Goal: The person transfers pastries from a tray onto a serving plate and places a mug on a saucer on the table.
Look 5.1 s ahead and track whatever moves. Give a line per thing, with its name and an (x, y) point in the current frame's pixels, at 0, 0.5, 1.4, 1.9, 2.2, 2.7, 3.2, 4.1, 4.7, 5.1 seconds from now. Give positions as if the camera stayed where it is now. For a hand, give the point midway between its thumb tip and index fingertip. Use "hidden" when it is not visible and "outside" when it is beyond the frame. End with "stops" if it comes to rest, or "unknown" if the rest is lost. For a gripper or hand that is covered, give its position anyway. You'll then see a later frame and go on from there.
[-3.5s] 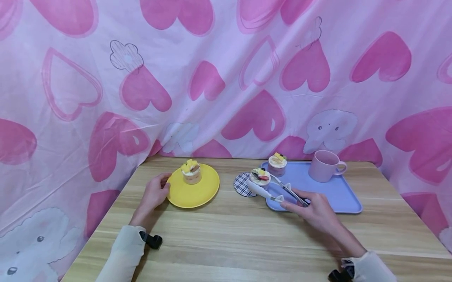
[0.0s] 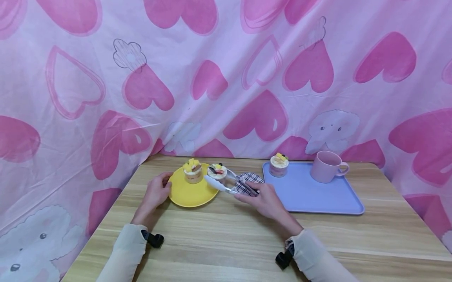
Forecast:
cream cupcake with red fruit topping: (217, 173) (214, 172) (208, 170) stops
metal tongs with white tips: (235, 185) (232, 184) (225, 182) (224, 183) (227, 185) (232, 186) (237, 188) (259, 185) (269, 185) (280, 183)
right hand: (240, 189) (236, 187) (229, 184) (228, 184) (230, 190) (236, 190) (242, 192) (262, 189) (272, 188) (283, 186)

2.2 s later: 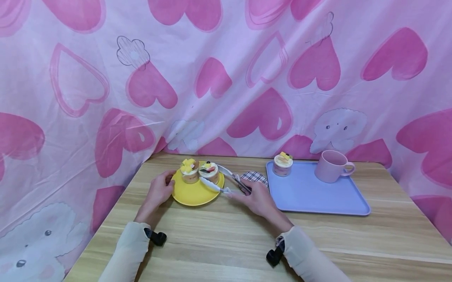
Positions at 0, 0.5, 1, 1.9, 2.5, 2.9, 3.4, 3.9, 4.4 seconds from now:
metal tongs with white tips: (230, 184) (235, 185) (240, 187) (262, 185) (272, 185) (284, 183) (297, 177) (302, 175) (304, 176)
right hand: (233, 189) (240, 190) (245, 191) (265, 188) (275, 188) (287, 186) (299, 179) (306, 178) (305, 182)

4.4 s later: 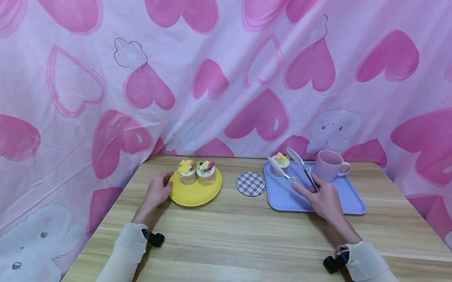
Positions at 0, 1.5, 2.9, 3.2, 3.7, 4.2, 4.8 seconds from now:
cream cupcake with yellow topping: (280, 163) (280, 163) (278, 162) (272, 163) (263, 166) (256, 169) (247, 175)
metal tongs with white tips: (300, 175) (295, 180) (293, 179) (288, 178) (281, 181) (275, 184) (268, 189)
right hand: (302, 182) (301, 184) (298, 181) (294, 183) (287, 186) (279, 189) (272, 195)

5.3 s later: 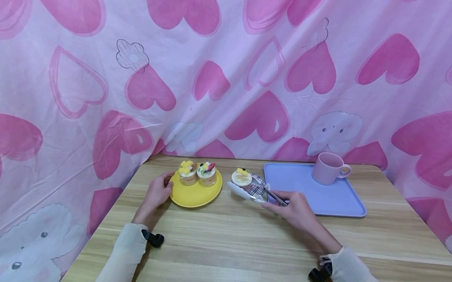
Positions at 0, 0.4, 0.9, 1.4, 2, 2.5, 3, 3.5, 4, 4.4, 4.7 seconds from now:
cream cupcake with yellow topping: (242, 180) (235, 184) (229, 186) (222, 186) (216, 188) (209, 187) (204, 188) (200, 188) (196, 188) stops
metal tongs with white tips: (263, 195) (256, 198) (250, 199) (244, 199) (236, 200) (230, 200) (225, 200) (220, 199) (217, 199) stops
right hand: (266, 200) (261, 203) (256, 205) (249, 205) (241, 206) (233, 205) (229, 204) (223, 205) (219, 205) stops

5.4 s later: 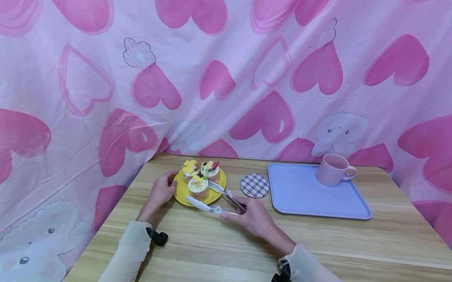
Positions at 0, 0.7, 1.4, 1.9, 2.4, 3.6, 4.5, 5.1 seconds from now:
metal tongs with white tips: (222, 202) (232, 203) (244, 202) (252, 201) (261, 203) (289, 207) (306, 204) (315, 205)
right hand: (225, 210) (234, 208) (247, 210) (256, 212) (264, 210) (293, 214) (311, 209) (320, 211)

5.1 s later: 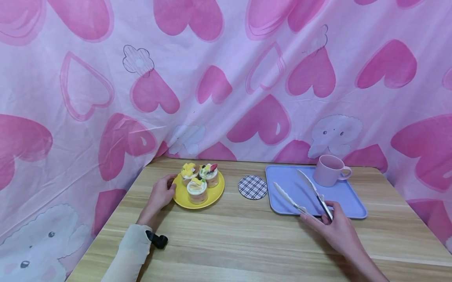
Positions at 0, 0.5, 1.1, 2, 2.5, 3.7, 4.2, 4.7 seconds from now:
metal tongs with white tips: (311, 204) (321, 208) (335, 210) (346, 217) stops
left hand: (175, 180) (175, 180) (175, 181) (175, 180) (174, 180) (203, 168) (232, 178) (244, 184)
right hand: (317, 211) (326, 217) (341, 219) (352, 231) (352, 228) (359, 180) (355, 164) (349, 164)

